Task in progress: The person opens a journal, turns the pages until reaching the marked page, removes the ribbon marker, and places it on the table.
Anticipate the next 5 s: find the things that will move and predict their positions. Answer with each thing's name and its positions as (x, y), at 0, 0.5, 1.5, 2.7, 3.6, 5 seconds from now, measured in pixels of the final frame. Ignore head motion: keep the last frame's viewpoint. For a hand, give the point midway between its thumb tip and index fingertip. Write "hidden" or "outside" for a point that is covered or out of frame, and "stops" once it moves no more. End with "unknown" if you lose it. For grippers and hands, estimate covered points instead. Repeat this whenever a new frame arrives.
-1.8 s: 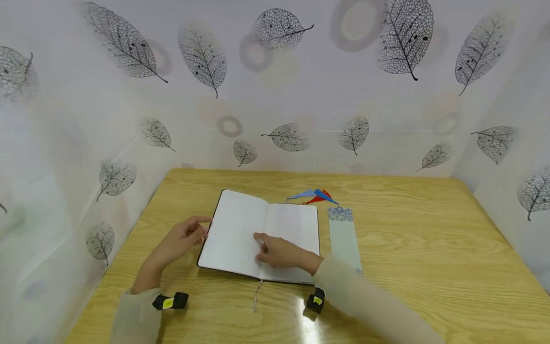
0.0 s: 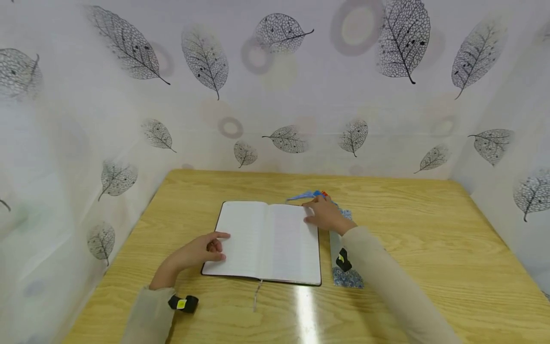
left hand: (227, 248) (227, 247) (216, 241) (228, 243) (230, 250) (231, 249)
right hand: (302, 213) (304, 212) (280, 230) (250, 254) (280, 221) (294, 216)

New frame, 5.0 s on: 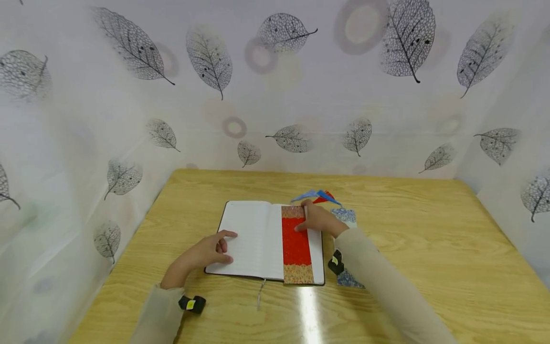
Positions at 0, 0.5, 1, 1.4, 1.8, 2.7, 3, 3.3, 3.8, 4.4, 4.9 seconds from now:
red bookmark with blue tassel: (296, 243) (296, 247) (297, 249) (298, 250) (300, 254) (300, 264) (301, 265) (300, 264) (316, 254) (363, 218) (383, 245)
right hand: (298, 216) (297, 218) (296, 221) (297, 223) (299, 225) (300, 230) (301, 230) (302, 229) (316, 213) (375, 186) (386, 209)

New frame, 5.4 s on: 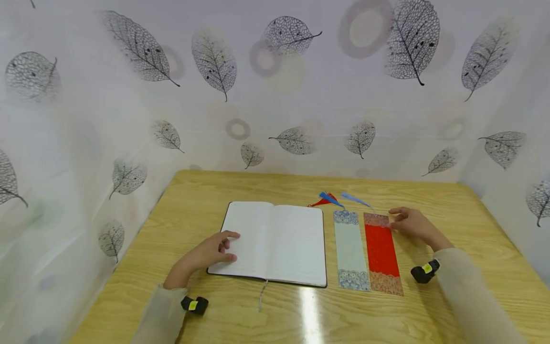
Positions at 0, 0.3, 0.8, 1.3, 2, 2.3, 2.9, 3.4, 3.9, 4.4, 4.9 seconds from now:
left hand: (237, 248) (237, 249) (237, 248) (238, 248) (238, 248) (238, 249) (237, 247) (238, 247) (237, 248) (228, 239) (214, 228)
right hand: (387, 221) (385, 231) (385, 230) (385, 210) (325, 207) (313, 210) (313, 213) (317, 212) (307, 214) (273, 241) (262, 249)

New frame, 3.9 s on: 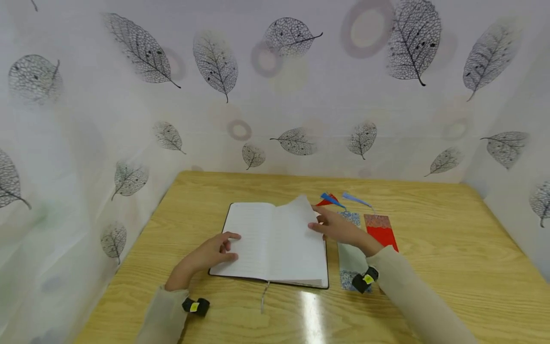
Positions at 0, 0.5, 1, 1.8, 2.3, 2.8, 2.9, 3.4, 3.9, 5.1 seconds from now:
left hand: (239, 248) (229, 240) (215, 229) (236, 246) (236, 249) (236, 248) (236, 248) (236, 247) (236, 247) (226, 238)
right hand: (308, 215) (274, 242) (264, 250) (261, 250) (309, 215) (309, 215) (309, 214) (308, 213) (314, 216) (269, 255)

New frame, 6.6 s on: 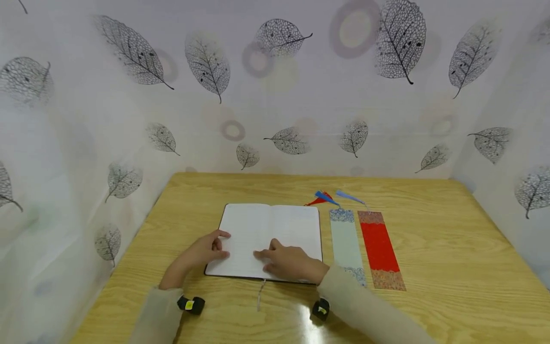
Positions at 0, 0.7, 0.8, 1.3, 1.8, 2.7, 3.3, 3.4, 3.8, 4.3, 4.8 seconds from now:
left hand: (228, 246) (230, 247) (230, 247) (230, 247) (230, 247) (218, 241) (212, 228) (217, 232) (226, 241) (227, 247) (227, 247)
right hand: (257, 263) (308, 216) (308, 216) (307, 215) (309, 218) (269, 243) (258, 250) (257, 250) (256, 251) (274, 229) (301, 221)

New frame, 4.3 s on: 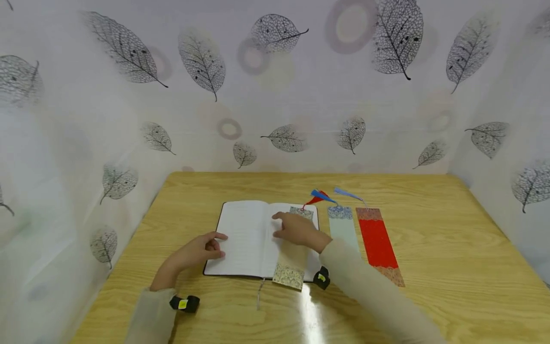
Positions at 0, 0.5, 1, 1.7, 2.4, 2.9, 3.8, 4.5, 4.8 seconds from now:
cream bookmark with red tassel: (295, 247) (294, 247) (302, 250) (311, 239) (374, 211) (409, 240) (411, 246) stops
left hand: (225, 247) (225, 247) (225, 247) (225, 247) (224, 247) (224, 247) (225, 247) (220, 243) (217, 237)
right hand: (272, 227) (299, 219) (307, 223) (317, 207) (387, 184) (413, 211) (405, 221) (410, 214) (414, 212)

